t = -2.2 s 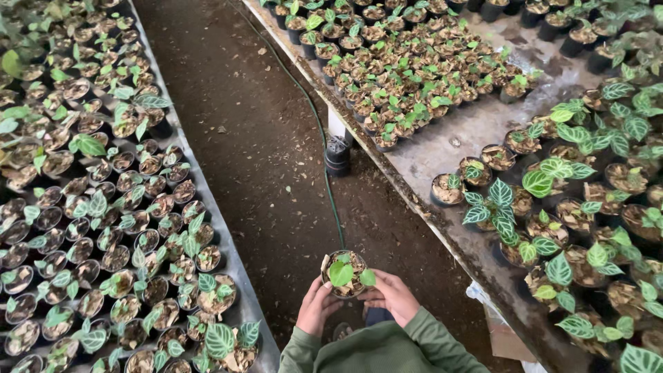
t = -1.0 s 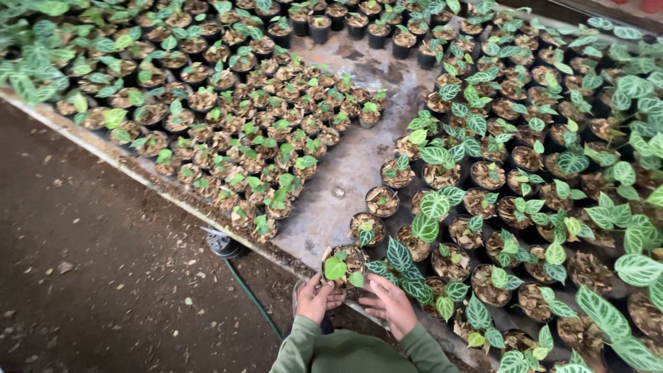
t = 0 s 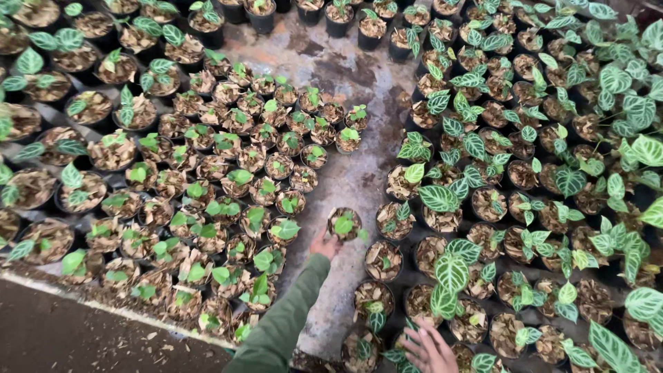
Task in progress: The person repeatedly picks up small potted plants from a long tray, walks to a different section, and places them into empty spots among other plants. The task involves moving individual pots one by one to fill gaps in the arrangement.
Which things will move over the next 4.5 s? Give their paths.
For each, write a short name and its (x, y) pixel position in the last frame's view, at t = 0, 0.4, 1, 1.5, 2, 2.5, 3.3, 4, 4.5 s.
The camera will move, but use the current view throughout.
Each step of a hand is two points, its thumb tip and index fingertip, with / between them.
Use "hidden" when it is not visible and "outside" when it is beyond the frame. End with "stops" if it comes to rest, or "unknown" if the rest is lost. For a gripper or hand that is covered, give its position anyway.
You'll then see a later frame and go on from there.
small black pot with round-leaf seedling: (344, 224) (347, 186) (348, 178) (343, 173) (347, 158) (347, 158) (347, 158) hidden hidden
left hand: (339, 231)/(328, 217) (343, 198)/(334, 186) (342, 191)/(335, 182) (339, 187)/(330, 184) (346, 224)/(347, 223) (400, 309)/(402, 297) outside outside outside
right hand: (424, 328)/(418, 321) (424, 318)/(419, 315) (424, 337)/(421, 337) (420, 337)/(417, 330) (408, 318)/(406, 312) (414, 342)/(413, 330) outside outside outside

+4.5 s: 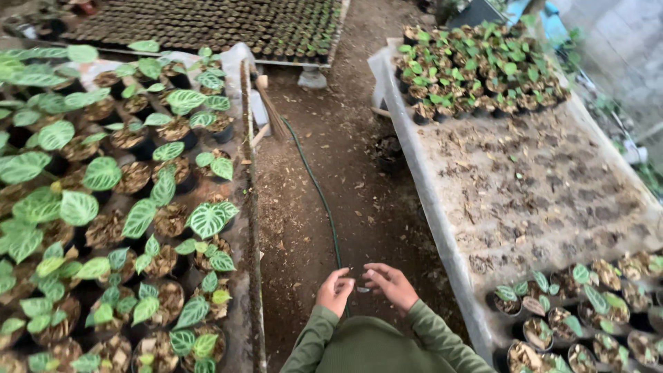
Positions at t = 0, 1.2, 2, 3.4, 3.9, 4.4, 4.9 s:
left hand: (350, 285)/(346, 272) (357, 223)/(361, 222) (421, 188)/(430, 199) (421, 138)/(421, 137) (415, 133)/(409, 133) stops
right hand: (372, 273)/(366, 267) (395, 215)/(391, 213) (460, 209)/(445, 211) (456, 152)/(453, 152) (459, 161)/(457, 161) (457, 172)/(455, 172) (455, 177)/(452, 178)

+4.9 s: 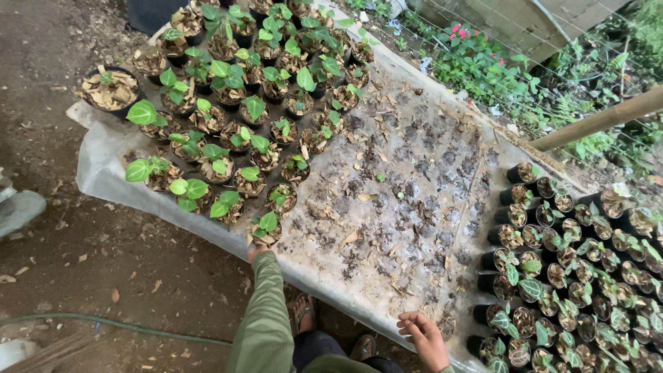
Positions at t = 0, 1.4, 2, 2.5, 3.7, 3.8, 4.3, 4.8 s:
small pot with seedling and heaped husk chips: (265, 230) (414, 328) outside outside outside outside outside outside
left hand: (262, 234)/(256, 237) (375, 320)/(371, 316) outside outside outside outside outside outside
right hand: (408, 322)/(401, 318) (444, 331)/(429, 313) outside/(484, 365) outside outside outside outside outside

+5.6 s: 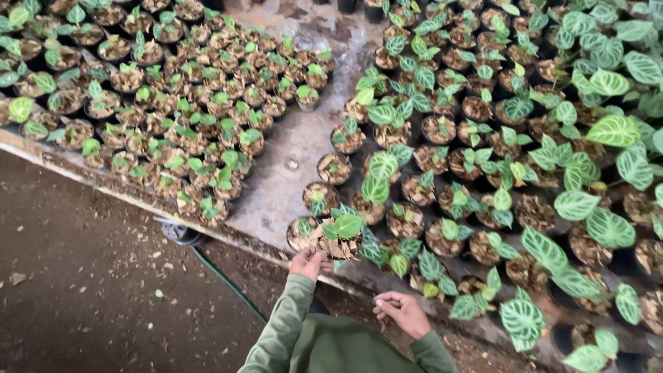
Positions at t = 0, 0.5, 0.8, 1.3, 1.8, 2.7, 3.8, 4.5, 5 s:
small pot with seedling and heaped husk chips: (340, 238) (340, 198) (342, 171) (345, 160) (341, 156) (348, 144) (348, 144) hidden hidden
left hand: (321, 251)/(322, 253) (327, 212)/(327, 212) (336, 187)/(334, 187) (342, 176)/(339, 177) (337, 172)/(334, 172) (340, 193)/(338, 193) outside outside outside
right hand: (381, 303)/(376, 300) (382, 278)/(377, 275) (387, 285)/(382, 285) (396, 292)/(393, 291) (386, 300)/(384, 300) (381, 301)/(379, 299) outside outside outside

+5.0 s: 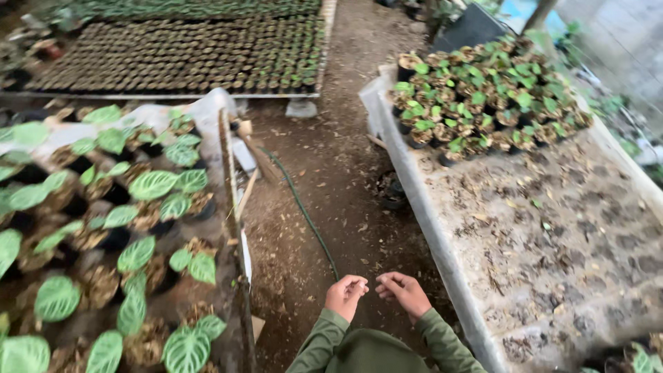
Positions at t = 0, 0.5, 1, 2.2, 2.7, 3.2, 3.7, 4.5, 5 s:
small black pot with small-leaf seedling: (451, 153) (451, 153) (451, 153) (451, 153) (436, 158) (436, 154) (442, 155) (473, 196) (469, 210)
left hand: (361, 283)/(365, 282) (376, 239)/(380, 239) (425, 224)/(426, 220) (433, 162)/(428, 161) (432, 162)/(422, 160) (432, 156)/(424, 157) (431, 157)/(427, 156) (454, 199)/(454, 197) (447, 217)/(443, 212)
right hand: (385, 279)/(379, 281) (411, 252)/(405, 251) (461, 220)/(455, 215) (477, 192)/(475, 193) (482, 199)/(482, 201) (481, 195)/(480, 197) (470, 171)/(469, 172) (496, 204)/(493, 205) (495, 217)/(489, 216)

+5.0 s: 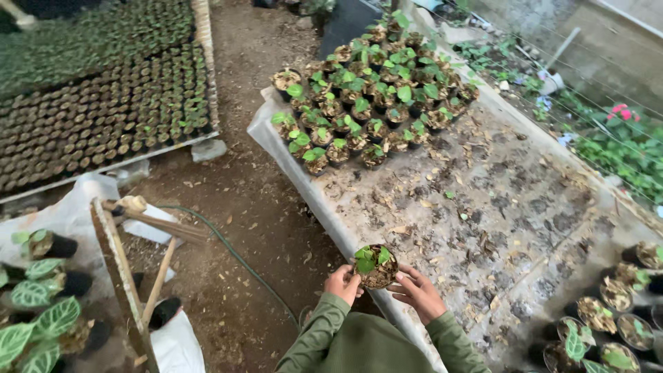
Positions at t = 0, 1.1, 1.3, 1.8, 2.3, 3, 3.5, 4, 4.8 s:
small black pot with small-leaf seedling: (375, 266) outside outside outside outside outside outside outside outside
left hand: (357, 277)/(354, 269) outside outside outside outside outside outside outside outside
right hand: (400, 276)/(397, 267) (268, 367)/(261, 357) outside outside outside outside outside outside outside

